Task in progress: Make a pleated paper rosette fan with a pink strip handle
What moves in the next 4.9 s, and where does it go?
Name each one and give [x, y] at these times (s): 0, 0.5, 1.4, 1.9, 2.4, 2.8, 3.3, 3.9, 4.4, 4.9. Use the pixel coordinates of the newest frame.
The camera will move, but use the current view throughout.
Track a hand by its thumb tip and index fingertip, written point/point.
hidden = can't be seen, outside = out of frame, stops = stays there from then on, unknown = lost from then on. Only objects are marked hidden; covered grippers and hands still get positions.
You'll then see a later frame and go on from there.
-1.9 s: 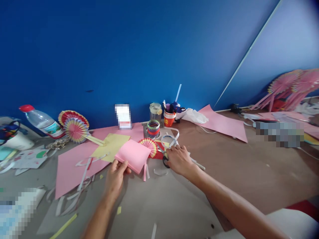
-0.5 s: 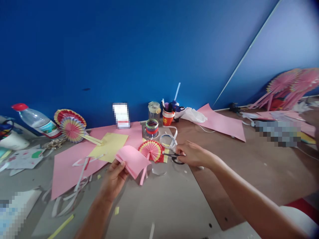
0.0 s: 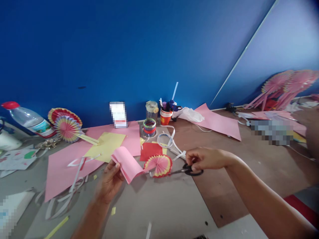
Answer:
small pink paper sheet: [127, 164] [127, 164] [116, 152] [115, 147] [119, 152] [122, 151] [117, 152] [124, 149] [122, 152] [121, 153]
black-handled scissors: [185, 170] [164, 159] [134, 162] [127, 164] [134, 171] [134, 164] [136, 157] [133, 164] stops
pleated rosette fan with pink handle: [159, 165] [166, 194] [169, 209] stops
left hand: [122, 163]/[120, 156] [122, 164]/[120, 161] [117, 160]/[113, 160] [113, 161]/[111, 161] [113, 160]/[111, 161] [115, 164]/[111, 159] [115, 161]/[113, 158] [124, 160]/[120, 159] stops
right hand: [196, 169]/[193, 167] [172, 151]/[169, 153] [143, 163]/[145, 158] [138, 173]/[132, 166] [139, 180]/[130, 171] [142, 163]/[134, 171] [140, 165]/[137, 154] [137, 174]/[134, 159] stops

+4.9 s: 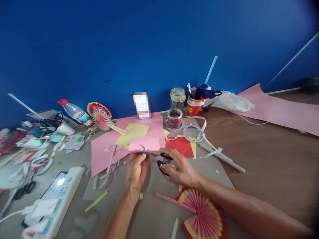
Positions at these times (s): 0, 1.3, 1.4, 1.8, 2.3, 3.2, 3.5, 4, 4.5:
small pink paper sheet: [145, 144] [145, 146] [146, 146] [149, 147] [155, 142] [159, 137] stops
black-handled scissors: [157, 155] [173, 140] [171, 138] [171, 146] [174, 142] [181, 138] stops
left hand: [147, 153]/[142, 150] [137, 148]/[139, 153] [138, 148]/[140, 153] [142, 149]/[144, 156] [144, 150]/[144, 152] [146, 153]/[147, 152] [144, 152]/[143, 147] [143, 150]/[143, 154] [142, 150]/[139, 144]
right hand: [164, 166]/[158, 152] [174, 148]/[171, 137] [173, 147]/[169, 138] [163, 159]/[166, 147] [167, 152]/[170, 143] [173, 147]/[177, 138] stops

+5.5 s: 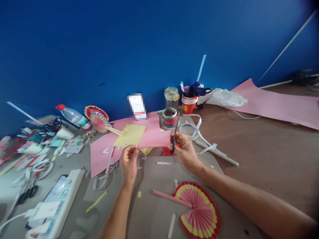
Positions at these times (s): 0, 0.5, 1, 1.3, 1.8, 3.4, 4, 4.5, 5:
small pink paper sheet: [155, 139] [154, 138] [154, 139] [154, 138] [155, 139] [155, 139] [156, 137] [147, 147] [138, 146]
black-handled scissors: [174, 135] [175, 136] [175, 136] [175, 136] [175, 136] [175, 135] [176, 135] [166, 145] [169, 147]
right hand: [167, 146]/[171, 135] [168, 146]/[171, 135] [168, 145]/[171, 135] [168, 145]/[171, 135] [168, 144]/[171, 134] [168, 143]/[172, 134] [169, 145]/[172, 135] [164, 154]/[164, 142] [166, 155]/[165, 143]

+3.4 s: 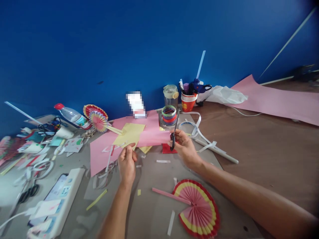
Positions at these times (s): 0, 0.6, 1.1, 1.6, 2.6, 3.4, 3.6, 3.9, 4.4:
small pink paper sheet: [154, 137] [155, 135] [146, 145] [137, 145] [132, 142] [134, 142] stops
black-handled scissors: [174, 133] [175, 133] [166, 143] [168, 145] [160, 159] stops
right hand: [168, 142]/[171, 132] [168, 143]/[171, 133] [164, 152]/[163, 140] [166, 153]/[164, 141] [161, 167]/[158, 164] stops

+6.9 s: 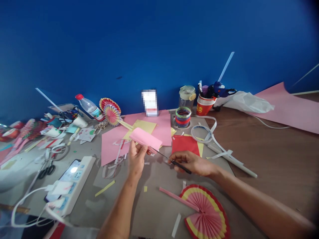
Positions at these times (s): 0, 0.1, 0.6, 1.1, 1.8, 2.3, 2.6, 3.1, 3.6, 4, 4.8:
small pink paper sheet: [147, 139] [146, 138] [146, 140] [142, 139] [149, 139] [153, 140] stops
left hand: [148, 144]/[143, 140] [148, 144]/[143, 140] [147, 144]/[143, 139] [145, 143]/[140, 140] [150, 145]/[147, 141] [154, 147]/[151, 142] [155, 147]/[152, 141] [155, 146]/[152, 143] [156, 147]/[152, 142] [156, 147]/[153, 145] [153, 147]/[147, 136]

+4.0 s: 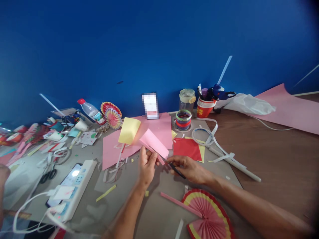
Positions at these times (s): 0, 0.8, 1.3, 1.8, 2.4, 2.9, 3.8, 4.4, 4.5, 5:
small pink paper sheet: [155, 145] [154, 144] [151, 144] [156, 145] [158, 148] [156, 148] [159, 149] stops
black-handled scissors: [168, 163] [172, 164] [175, 161] [173, 161] [171, 163] [169, 165] [166, 167] stops
left hand: [157, 151]/[154, 149] [154, 151]/[148, 140] [151, 150]/[148, 144] [158, 153]/[154, 146] [155, 155]/[156, 156] [147, 149]/[148, 155] [150, 150]/[152, 158] stops
right hand: [169, 171]/[165, 168] [174, 172]/[170, 170] [184, 168]/[173, 168] [178, 169]/[171, 167] [174, 171]/[170, 168] [171, 174]/[168, 170] [165, 176]/[163, 172] stops

